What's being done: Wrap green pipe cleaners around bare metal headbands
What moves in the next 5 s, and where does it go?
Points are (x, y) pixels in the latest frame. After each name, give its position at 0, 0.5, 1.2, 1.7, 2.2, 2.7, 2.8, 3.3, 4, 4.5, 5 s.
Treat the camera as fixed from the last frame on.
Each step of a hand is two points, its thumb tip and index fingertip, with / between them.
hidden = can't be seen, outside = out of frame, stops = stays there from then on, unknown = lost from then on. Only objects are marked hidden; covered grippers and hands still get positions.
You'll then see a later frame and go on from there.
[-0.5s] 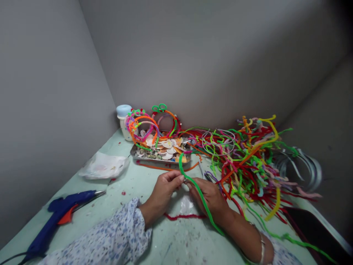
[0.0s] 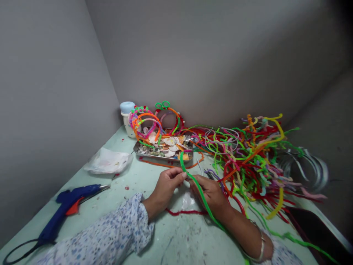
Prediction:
metal headband with green pipe cleaner: (184, 169) (183, 170) (182, 170) (184, 170) (186, 171) (188, 171) (188, 171) (190, 172) (192, 173) (192, 173) (190, 170)
left hand: (187, 174)/(187, 178) (187, 174)/(185, 180) (187, 175)/(184, 179) (188, 175)/(187, 179) (191, 179)/(191, 181) (193, 180)/(194, 170) (193, 180)/(194, 170) (194, 182)/(197, 171) (195, 183)/(200, 174) (196, 185)/(201, 175) (195, 182)/(198, 172)
right hand: (192, 182)/(188, 188) (191, 184)/(186, 186) (192, 184)/(188, 187) (193, 183)/(188, 185) (195, 179)/(193, 179) (196, 174)/(193, 179) (195, 176)/(191, 176) (194, 178)/(191, 179) (194, 179)/(193, 181) (195, 180)/(193, 182) (194, 176)/(190, 176)

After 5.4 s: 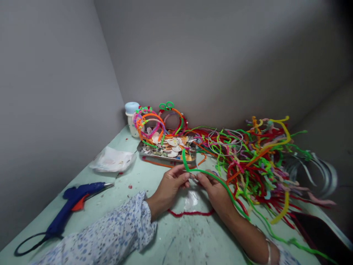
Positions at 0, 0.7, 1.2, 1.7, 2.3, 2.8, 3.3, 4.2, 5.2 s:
left hand: (192, 175)/(192, 165) (195, 179)/(196, 168) (196, 180)/(196, 169) (196, 180)/(197, 171) (196, 181)/(198, 170) (197, 180)/(199, 171) stops

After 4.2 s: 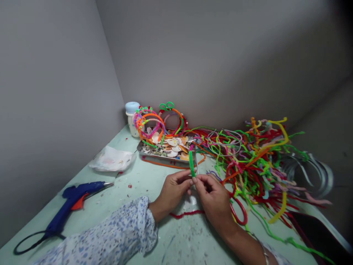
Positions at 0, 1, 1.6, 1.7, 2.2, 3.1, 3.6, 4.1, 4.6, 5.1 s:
metal headband with green pipe cleaner: (192, 167) (191, 168) (192, 169) (191, 169) (191, 170) (187, 168) (185, 169) stops
left hand: (197, 180)/(199, 172) (196, 181)/(199, 173) (197, 182)/(200, 174) (197, 182)/(198, 173) (197, 183)/(200, 182) (187, 172)/(188, 174) (189, 173)/(189, 177) (189, 174)/(188, 179) stops

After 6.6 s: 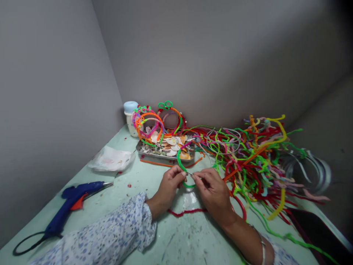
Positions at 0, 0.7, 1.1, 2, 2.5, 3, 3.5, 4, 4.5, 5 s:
left hand: (187, 173)/(185, 178) (188, 173)/(185, 178) (187, 172)/(186, 177) (187, 171)/(187, 177) (189, 172)/(191, 170) (190, 173)/(191, 172) (191, 173)/(192, 175) (190, 173)/(191, 176) (191, 173)/(192, 175) (191, 172)/(193, 173)
right hand: (196, 177)/(194, 176) (195, 176)/(193, 176) (197, 175)/(194, 174) (198, 175)/(195, 175) (197, 174)/(195, 177) (195, 176)/(193, 181) (195, 177)/(191, 185) (194, 178)/(190, 185) (194, 178)/(190, 186) (197, 178)/(191, 180)

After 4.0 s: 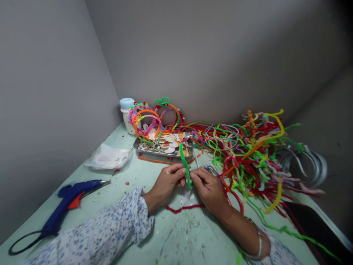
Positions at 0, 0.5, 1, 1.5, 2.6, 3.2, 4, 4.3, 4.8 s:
metal headband with green pipe cleaner: (185, 163) (185, 164) (186, 165) (186, 164) (190, 164) (192, 163) stops
left hand: (188, 170)/(188, 173) (188, 169)/(189, 172) (188, 169)/(190, 170) (186, 168)/(189, 169) (193, 175)/(189, 172) stops
right hand: (192, 174)/(188, 181) (191, 175)/(187, 182) (195, 174)/(188, 176) (194, 176)/(192, 180) (195, 176)/(191, 175) (194, 176)/(192, 176) stops

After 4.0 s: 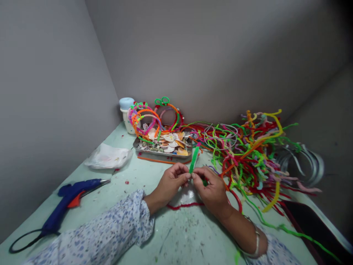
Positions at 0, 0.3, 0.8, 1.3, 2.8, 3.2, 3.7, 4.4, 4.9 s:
metal headband with green pipe cleaner: (193, 163) (193, 163) (192, 163) (194, 164) (200, 165) (197, 162) (196, 162) (201, 170) (191, 158)
left hand: (194, 174)/(189, 174) (193, 173)/(189, 174) (192, 174)/(191, 176) (193, 176)/(192, 177) (191, 172)/(192, 173) (190, 171)/(191, 170) (189, 169)/(190, 169) (194, 178)/(196, 177) (185, 165)/(183, 165)
right hand: (195, 174)/(192, 175) (195, 174)/(192, 175) (195, 175)/(192, 177) (196, 177)/(193, 177) (203, 175)/(204, 169) (199, 175)/(198, 161) (198, 175)/(199, 161) (207, 164)/(205, 163) (190, 175)/(188, 174)

